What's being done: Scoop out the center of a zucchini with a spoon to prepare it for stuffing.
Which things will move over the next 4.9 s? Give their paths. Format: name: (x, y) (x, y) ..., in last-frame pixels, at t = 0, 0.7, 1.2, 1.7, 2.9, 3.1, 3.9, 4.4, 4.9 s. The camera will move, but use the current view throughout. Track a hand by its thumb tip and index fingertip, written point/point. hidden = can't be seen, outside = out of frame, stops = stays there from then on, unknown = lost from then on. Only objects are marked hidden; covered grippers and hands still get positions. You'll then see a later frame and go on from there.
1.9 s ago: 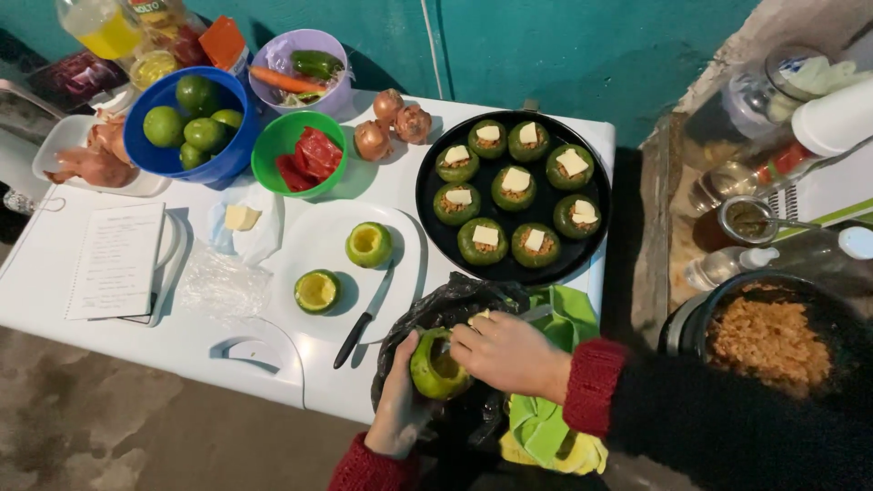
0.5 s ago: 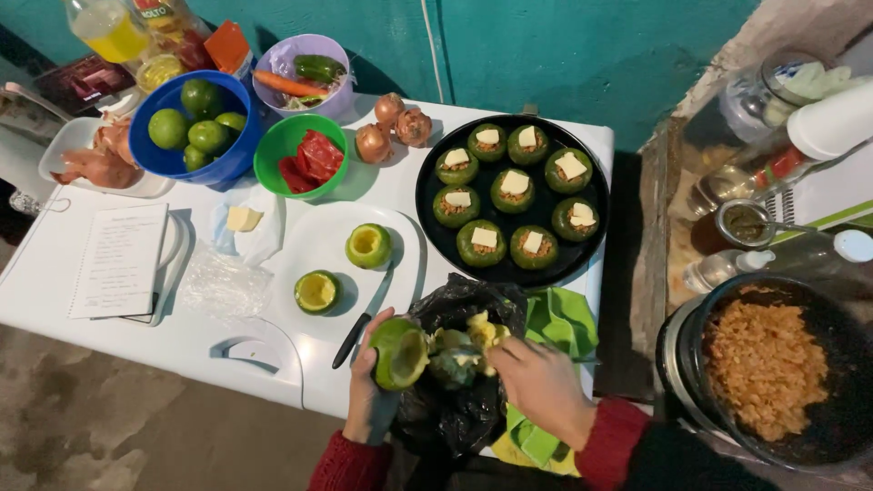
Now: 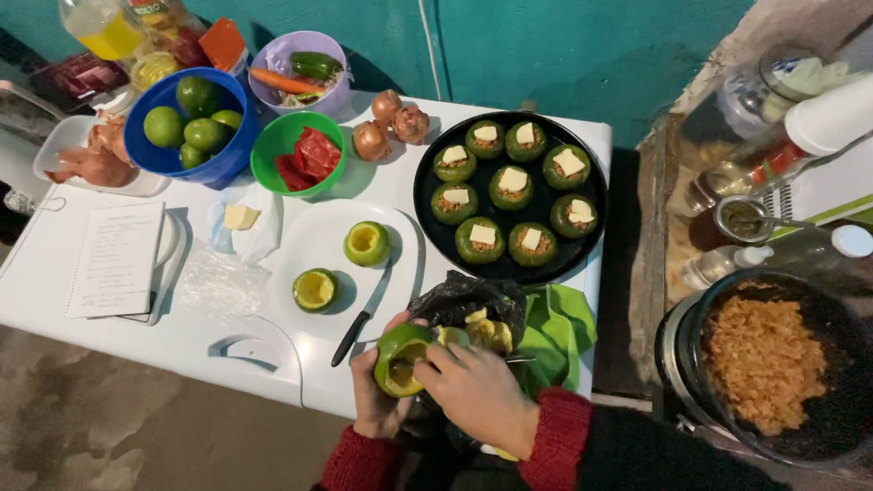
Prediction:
hollowed round green zucchini: (404, 360) (427, 353) (436, 352) (437, 350) (435, 354) (439, 357) (439, 358) (415, 357) (423, 364)
metal spoon: (516, 359) (534, 339) (549, 330) (448, 374) (508, 353) (510, 359) (476, 354) stops
left hand: (373, 346)/(404, 312) (406, 329)/(431, 308) (417, 328)/(441, 310) (418, 336)/(438, 306) (415, 331)/(427, 315) (428, 335)/(435, 319) (433, 341)/(430, 317) (386, 336)/(420, 326) (394, 340)/(425, 339)
right hand: (437, 384)/(429, 373) (461, 373)/(449, 354) (478, 360)/(466, 342) (458, 374)/(459, 380) (485, 360)/(473, 348) (482, 368)/(473, 355) (488, 382)/(475, 366) (494, 366)/(492, 358) (485, 364)/(485, 358)

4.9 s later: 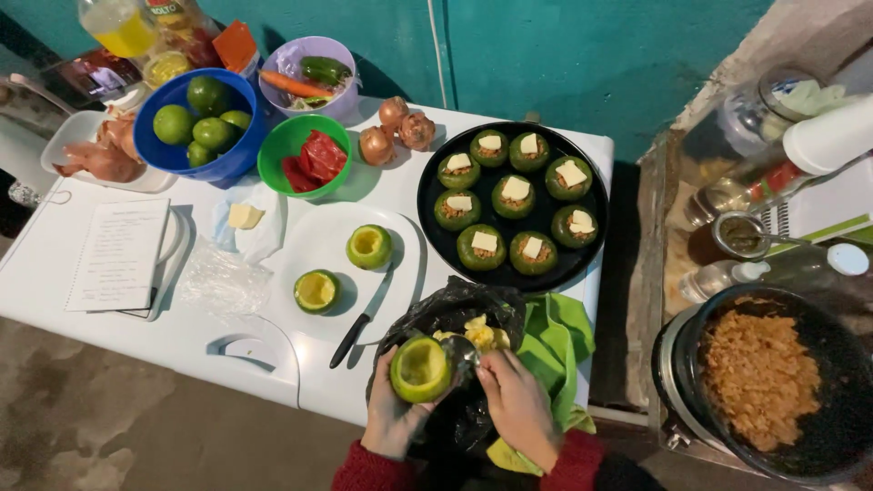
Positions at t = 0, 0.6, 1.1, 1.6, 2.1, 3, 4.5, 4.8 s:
hollowed round green zucchini: (420, 370) (420, 373) (443, 369) (489, 333) (445, 360) (401, 354) (385, 343) (381, 350)
metal spoon: (471, 357) (476, 355) (450, 346) (462, 340) (473, 334) hidden (469, 352) (479, 357)
left hand: (392, 344)/(423, 344) (392, 342)/(424, 342) (407, 344)/(407, 322) (442, 389)/(443, 322) (465, 398)/(423, 331) (407, 386)/(387, 336) (411, 374)/(361, 320) (406, 374)/(359, 322)
right hand: (482, 370)/(482, 365) (486, 365)/(491, 364) (433, 416)/(454, 327) (484, 354)/(489, 318) (469, 368)/(476, 328) (456, 391)/(434, 363) (497, 373)/(478, 351) (490, 362)/(486, 348)

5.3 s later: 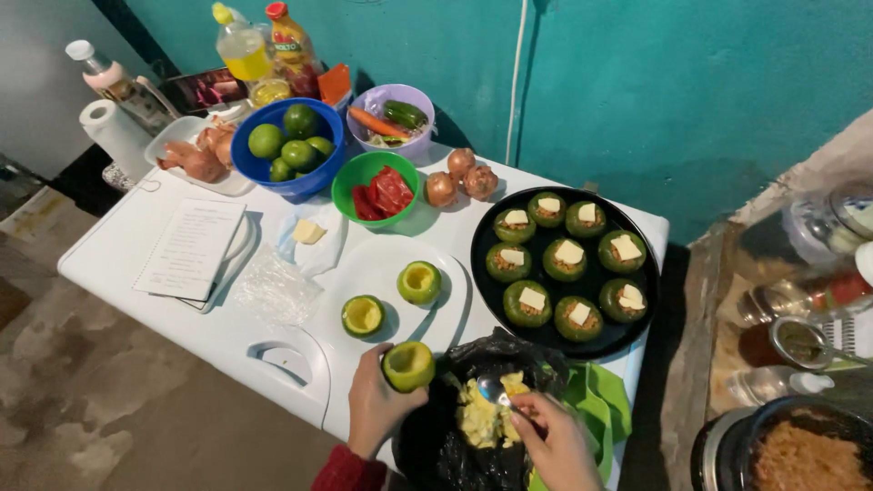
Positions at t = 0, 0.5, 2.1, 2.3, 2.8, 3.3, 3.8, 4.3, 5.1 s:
hollowed round green zucchini: (408, 366) (364, 265) (350, 270) stops
metal spoon: (503, 400) (516, 398) (409, 324) stops
green cloth: (595, 411) (595, 411) (595, 411) (595, 411) (572, 412) (563, 437) outside outside (438, 426)
left hand: (424, 387)/(388, 342) (378, 283)/(344, 254) (443, 437)/(419, 372) (440, 429)/(414, 376) (435, 445)/(421, 401) outside/(526, 479) (331, 474)/(324, 444) outside/(413, 473) (436, 414)/(473, 378)
right hand: (514, 418)/(514, 403) (526, 424)/(523, 396) (500, 430)/(492, 406) (507, 439)/(489, 422) (554, 441)/(599, 421) (589, 449)/(592, 417) (497, 468)/(485, 450) unknown

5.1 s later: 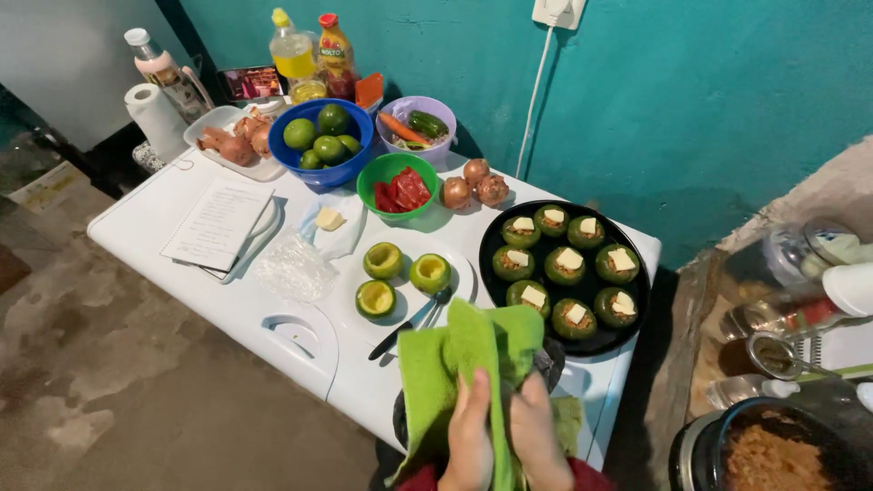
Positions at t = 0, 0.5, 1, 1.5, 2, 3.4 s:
hollowed round green zucchini: (383, 261) (383, 261) (383, 261) (383, 261) (383, 261) (396, 236)
green cloth: (471, 375) (510, 366) (478, 378) (570, 430) (581, 405) (580, 342)
hollowed round green zucchini: (375, 299) (375, 299) (375, 299) (375, 299) (375, 299) (366, 279)
left hand: (467, 369)/(499, 349) (525, 427)/(487, 314) (485, 363)/(474, 345) (587, 487)/(596, 460) (458, 415)/(459, 397) (351, 277)/(361, 280)
right hand: (499, 378)/(496, 353) (554, 332)/(522, 320) (476, 430)/(468, 389) (606, 406)/(590, 392) (577, 411)/(627, 396) (396, 233)/(412, 225)

